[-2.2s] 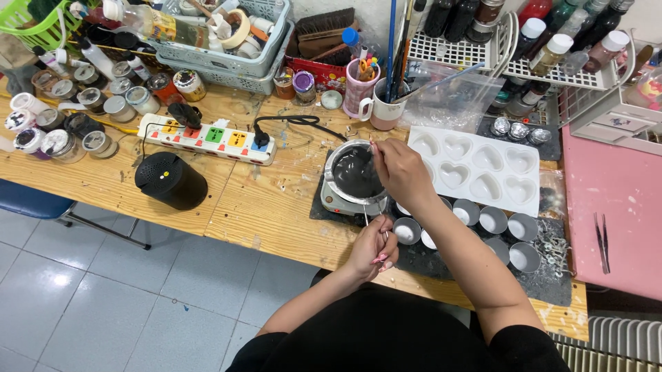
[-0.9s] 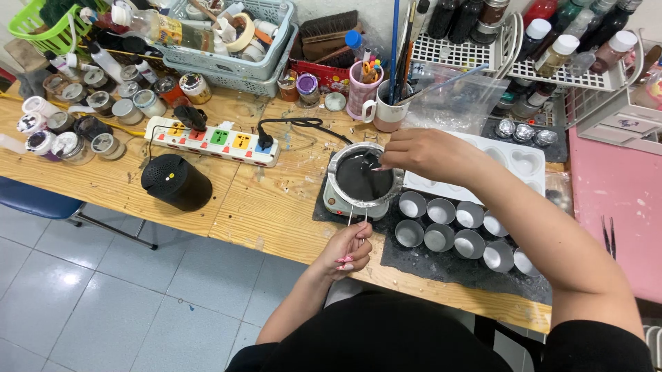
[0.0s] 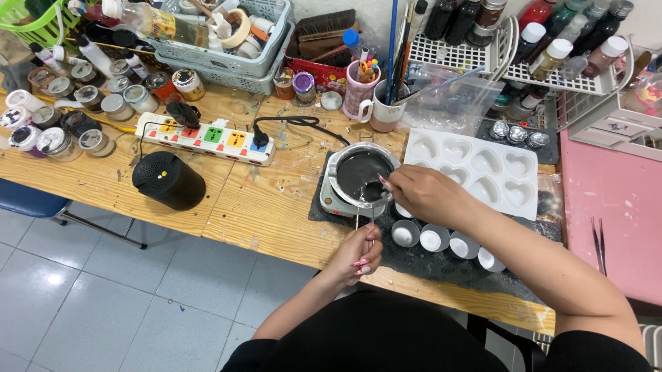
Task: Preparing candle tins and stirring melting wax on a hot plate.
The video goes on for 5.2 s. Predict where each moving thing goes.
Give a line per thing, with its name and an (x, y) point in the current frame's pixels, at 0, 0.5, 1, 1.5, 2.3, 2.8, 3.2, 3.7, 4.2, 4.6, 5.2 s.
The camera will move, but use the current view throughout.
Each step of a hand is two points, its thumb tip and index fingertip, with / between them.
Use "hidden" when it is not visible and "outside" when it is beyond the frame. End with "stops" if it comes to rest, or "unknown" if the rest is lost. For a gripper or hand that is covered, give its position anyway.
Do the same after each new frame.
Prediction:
small metal melting pot with wire handle: (363, 175) (364, 172) (361, 170) (362, 167) (360, 169) (364, 169) (367, 170) (370, 170) (370, 170) (371, 169) (376, 168)
metal spoon: (379, 186) (368, 184) (379, 169) (374, 164) (356, 157) (373, 190) (374, 159) (387, 158) (389, 178) (398, 160) (406, 154)
left hand: (369, 222)/(370, 240) (386, 215)/(389, 250) (381, 216)/(389, 231) (344, 215)/(349, 209) (329, 204)/(334, 187) (331, 204)/(337, 189) (332, 202)/(336, 187) (333, 202)/(337, 188) (335, 205)/(338, 194) (344, 217)/(348, 212) (378, 212)/(378, 223)
right hand: (388, 192)/(394, 187) (375, 195)/(385, 194) (383, 162)/(389, 166) (385, 172)/(382, 164) (365, 154)/(362, 146) (392, 195)/(379, 191) (407, 164)/(383, 162) (417, 164)/(398, 158) (395, 187)/(401, 180) (415, 165)/(412, 158) (426, 169)/(419, 160)

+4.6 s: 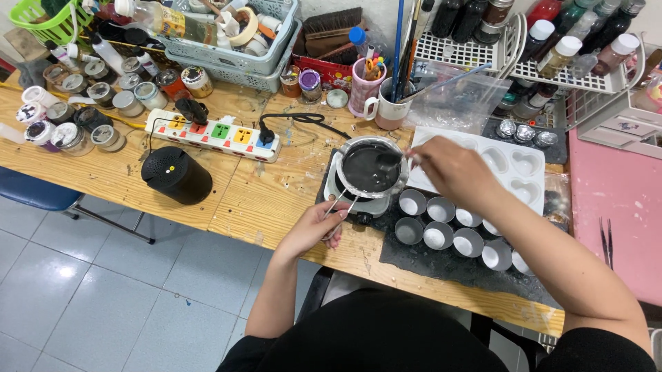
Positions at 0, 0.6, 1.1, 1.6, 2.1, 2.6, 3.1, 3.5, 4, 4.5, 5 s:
metal spoon: (399, 158) (407, 152) (411, 161) (409, 159) (418, 136) (419, 154) (430, 144) (438, 151) (435, 144) (430, 141) (431, 151)
left hand: (345, 215)/(349, 210) (379, 211)/(378, 222) (379, 211)/(379, 222) (383, 210)/(385, 221) (365, 210)/(364, 220) stops
right hand: (416, 163)/(413, 157) (427, 168)/(420, 159) (436, 177)/(430, 167) (433, 167)/(429, 164) (462, 130)/(453, 132) (470, 153)/(456, 155) (479, 148)/(464, 148) (488, 159)/(473, 157) (485, 152)/(470, 151) (482, 148)/(467, 147) (486, 152)/(468, 153)

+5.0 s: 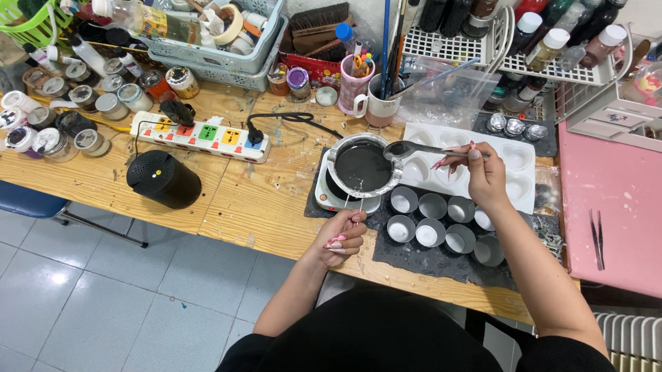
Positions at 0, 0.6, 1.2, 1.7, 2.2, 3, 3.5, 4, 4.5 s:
metal spoon: (420, 149) (418, 166) (393, 181) (405, 182) (389, 189) (393, 171) (363, 160) (378, 169) (372, 179)
left hand: (356, 210)/(353, 220) (357, 211)/(354, 221) (362, 214)/(361, 224) (371, 211)/(373, 223) (378, 210)/(381, 224) (371, 210)/(375, 222) (355, 212)/(354, 223) (353, 212)/(350, 222) (364, 211)/(365, 221)
right hand: (475, 149)/(457, 151) (467, 174)/(453, 173) (421, 194)/(414, 188) (422, 203)/(419, 202) (401, 227)/(400, 221) (413, 192)/(407, 184) (392, 171)/(370, 162) (407, 176)/(390, 170) (391, 176)/(390, 171)

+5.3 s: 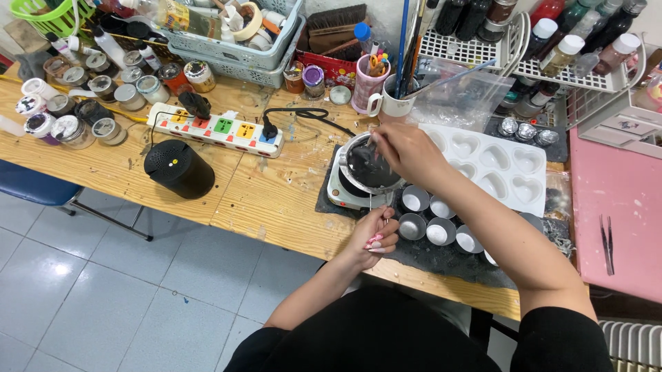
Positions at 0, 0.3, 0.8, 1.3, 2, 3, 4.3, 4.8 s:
metal spoon: (374, 153) (390, 157) (407, 156) (403, 159) (364, 159) (396, 179) (396, 173) (403, 162)
left hand: (384, 205)/(386, 216) (381, 207)/(382, 218) (379, 209)/(382, 219) (372, 210)/(380, 220) (373, 210)/(377, 221) (370, 212)/(376, 221) (368, 214)/(374, 223) (370, 218)/(376, 225)
right hand: (377, 139)/(376, 136) (396, 151)/(395, 149) (415, 142)/(412, 151) (414, 151)/(412, 153) (379, 154)/(378, 150) (411, 190)/(416, 190) (416, 178)/(407, 174) (416, 174)/(415, 165)

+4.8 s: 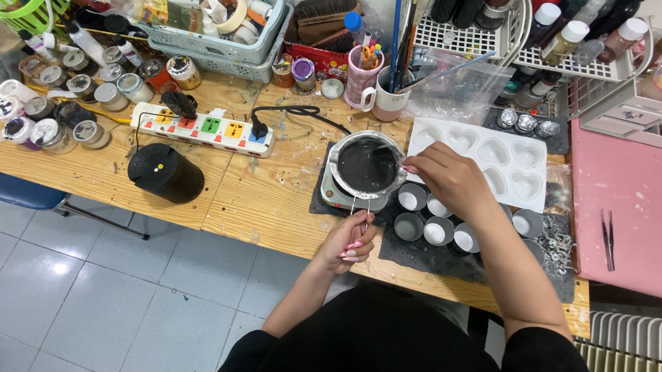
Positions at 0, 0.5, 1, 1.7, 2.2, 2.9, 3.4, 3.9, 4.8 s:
metal spoon: (394, 157) (386, 181) (377, 178) (389, 164) (379, 146) (366, 147) (364, 164) (379, 144) (395, 163)
left hand: (363, 215)/(369, 222) (363, 213)/(370, 221) (372, 214)/(379, 222) (404, 188)/(425, 206) (408, 185)/(431, 196) (386, 199)/(396, 209) (368, 202)/(371, 213) (356, 200)/(355, 209) (370, 201)/(373, 210)
right hand: (408, 169)/(406, 160) (396, 192)/(405, 192) (386, 182)/(385, 176) (393, 123)/(404, 130) (379, 110)/(388, 110) (371, 138)/(369, 133) (382, 163)/(375, 157) (405, 147)/(391, 143) (417, 167)/(413, 160)

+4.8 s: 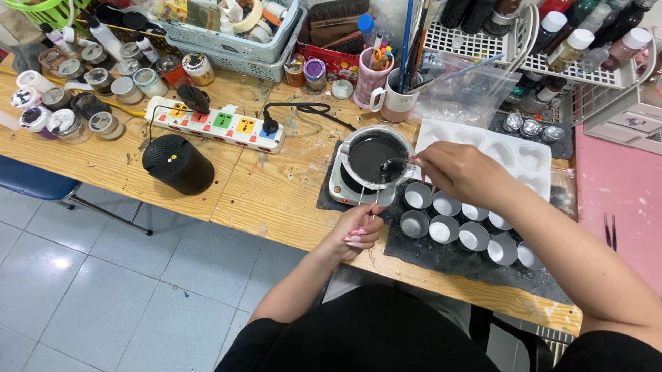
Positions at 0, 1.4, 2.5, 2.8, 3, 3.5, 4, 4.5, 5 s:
metal spoon: (400, 165) (406, 148) (402, 156) (405, 150) (396, 160) (400, 150) (411, 158) (398, 162) (368, 157)
left hand: (373, 204)/(376, 212) (417, 192)/(431, 206) (404, 197)/(414, 205) (377, 205)/(379, 207) (358, 196)/(360, 201) (326, 168)/(330, 178) (329, 176)/(328, 191) (328, 183)/(333, 191) (328, 171)/(331, 179)
right hand: (422, 170)/(418, 164) (423, 157)/(424, 149) (417, 147)/(411, 148) (421, 149)/(416, 144) (414, 163)/(408, 157) (414, 132)/(406, 143) (414, 146)/(419, 147) (395, 123)/(399, 123) (377, 150)/(372, 145)

